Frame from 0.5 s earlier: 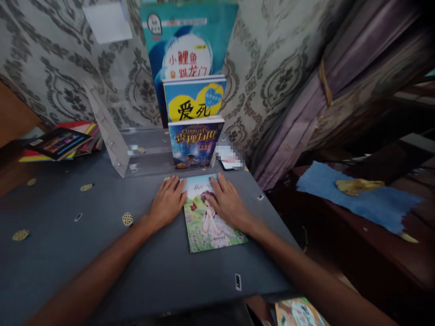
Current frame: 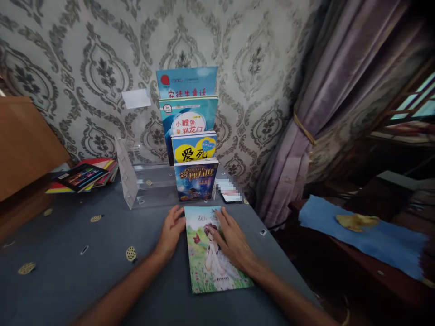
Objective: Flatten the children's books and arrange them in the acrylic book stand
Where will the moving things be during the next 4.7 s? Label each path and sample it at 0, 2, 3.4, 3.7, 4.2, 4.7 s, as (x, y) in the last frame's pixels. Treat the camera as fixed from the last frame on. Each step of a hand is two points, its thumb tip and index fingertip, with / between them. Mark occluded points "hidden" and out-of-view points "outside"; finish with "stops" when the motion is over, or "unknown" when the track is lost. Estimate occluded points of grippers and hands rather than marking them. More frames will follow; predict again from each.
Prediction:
pastel book with a girl on the cover: (213, 248) (201, 239) (196, 183) stops
left hand: (187, 217)/(184, 207) (171, 243)/(175, 242) (179, 186)/(177, 181) stops
right hand: (212, 229)/(213, 210) (224, 241)/(218, 235) (213, 182)/(211, 179) (213, 182)/(213, 171) (213, 181)/(208, 180) (214, 180)/(208, 181)

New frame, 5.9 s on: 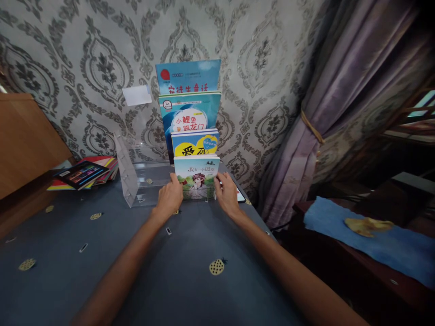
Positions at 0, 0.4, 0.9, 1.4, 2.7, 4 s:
left hand: (179, 184)/(174, 178) (179, 185)/(174, 180) (178, 186)/(173, 179) (178, 186)/(174, 180) (177, 186)/(173, 180) (79, 190)/(83, 180)
right hand: (215, 179)/(210, 180) (215, 179)/(211, 182) (216, 179)/(210, 180) (216, 179)/(210, 180) (216, 178)/(216, 169) (215, 208)/(217, 198)

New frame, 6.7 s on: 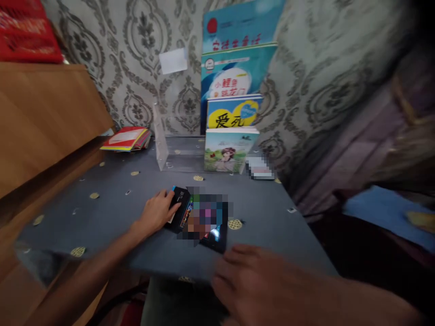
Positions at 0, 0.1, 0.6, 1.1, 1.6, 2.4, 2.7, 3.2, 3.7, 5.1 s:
blue Earth book with black back cover: (196, 217) (211, 220) (228, 227) (228, 227) (231, 228) (232, 187) (239, 211) stops
left hand: (178, 203)/(174, 198) (188, 206)/(185, 202) (206, 207)/(213, 205) (217, 218)/(216, 206) (230, 258)/(233, 232) (208, 172)/(202, 188) (213, 194)/(204, 205) (210, 194)/(213, 191) (209, 193)/(213, 189) (241, 195)/(249, 191)
right hand: (214, 311)/(215, 300) (210, 294)/(214, 285) (214, 229)/(213, 210) (249, 233)/(246, 210) (249, 220)/(245, 209) (255, 199)/(245, 203) (252, 207)/(255, 213) (224, 202)/(218, 193) (234, 198)/(227, 187) (257, 199)/(247, 186)

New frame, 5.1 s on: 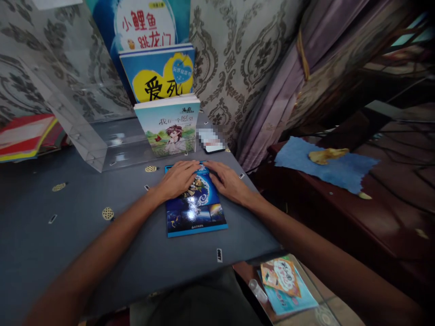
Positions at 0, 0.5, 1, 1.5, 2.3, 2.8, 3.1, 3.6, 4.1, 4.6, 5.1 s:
left hand: (196, 175)/(203, 168) (196, 175)/(202, 168) (194, 175)/(200, 167) (193, 176)/(200, 168) (178, 175)/(182, 167) (170, 177)/(173, 169) (170, 178)/(173, 169) (169, 177)/(170, 169) (161, 173)/(168, 166) (162, 173)/(166, 164) (185, 191)/(186, 177)
right hand: (211, 175)/(200, 165) (226, 224)/(216, 209) (226, 225)/(216, 220) (174, 293)/(164, 241) (220, 255)/(210, 225) (191, 206)/(185, 194) (182, 173)/(178, 166) (192, 167)/(186, 161) (194, 166)/(189, 160) (198, 165)/(193, 160) (198, 164)/(194, 160)

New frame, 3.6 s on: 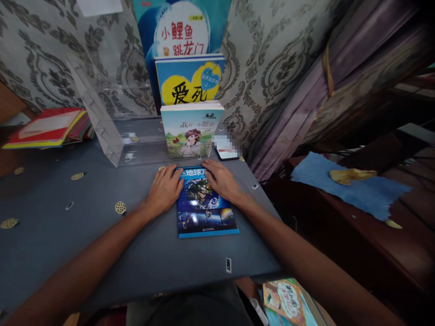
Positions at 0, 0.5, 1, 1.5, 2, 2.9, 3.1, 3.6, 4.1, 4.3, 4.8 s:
blue Earth book with black back cover: (204, 200) (204, 200) (204, 200) (204, 200) (207, 200) (183, 194) (183, 194) (183, 194) (183, 194) (183, 194) (181, 202)
left hand: (181, 179)/(183, 171) (174, 174)/(181, 168) (175, 173)/(180, 166) (197, 195)/(199, 180) (232, 256)/(240, 228) (209, 200)/(203, 197) (210, 199)/(202, 198) (207, 197)/(202, 198) (210, 197)/(202, 198) (211, 198)/(202, 198) (178, 188)/(179, 182)
right hand: (205, 171)/(199, 164) (207, 171)/(202, 164) (211, 170)/(206, 165) (211, 169)/(208, 165) (212, 169)/(209, 164) (220, 166)/(214, 172) (226, 168)/(218, 171) (231, 165)/(222, 167) (234, 166)/(222, 167) (224, 174)/(220, 182) (219, 178)/(215, 185)

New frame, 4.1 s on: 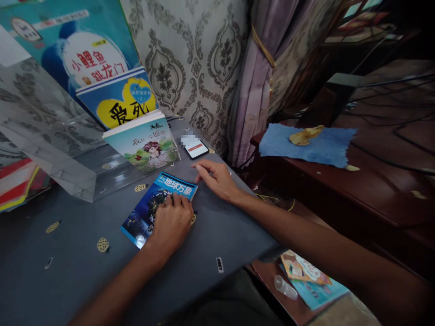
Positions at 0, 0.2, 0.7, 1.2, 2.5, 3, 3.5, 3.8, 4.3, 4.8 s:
left hand: (186, 202)/(182, 206) (187, 203)/(182, 205) (154, 204)/(155, 198) (160, 214)/(160, 206) (174, 242)/(179, 227) (171, 243)/(178, 230) (163, 229)/(174, 219) (154, 200)/(158, 189) (152, 192)/(154, 181) (151, 192)/(153, 181)
right hand: (195, 167)/(188, 170) (191, 176)/(191, 184) (189, 181)/(189, 189) (181, 173)/(174, 173) (177, 214)/(169, 219) (177, 221)/(168, 227) (174, 246)/(178, 254) (170, 215)/(163, 208) (172, 193)/(167, 180) (172, 228)/(169, 194)

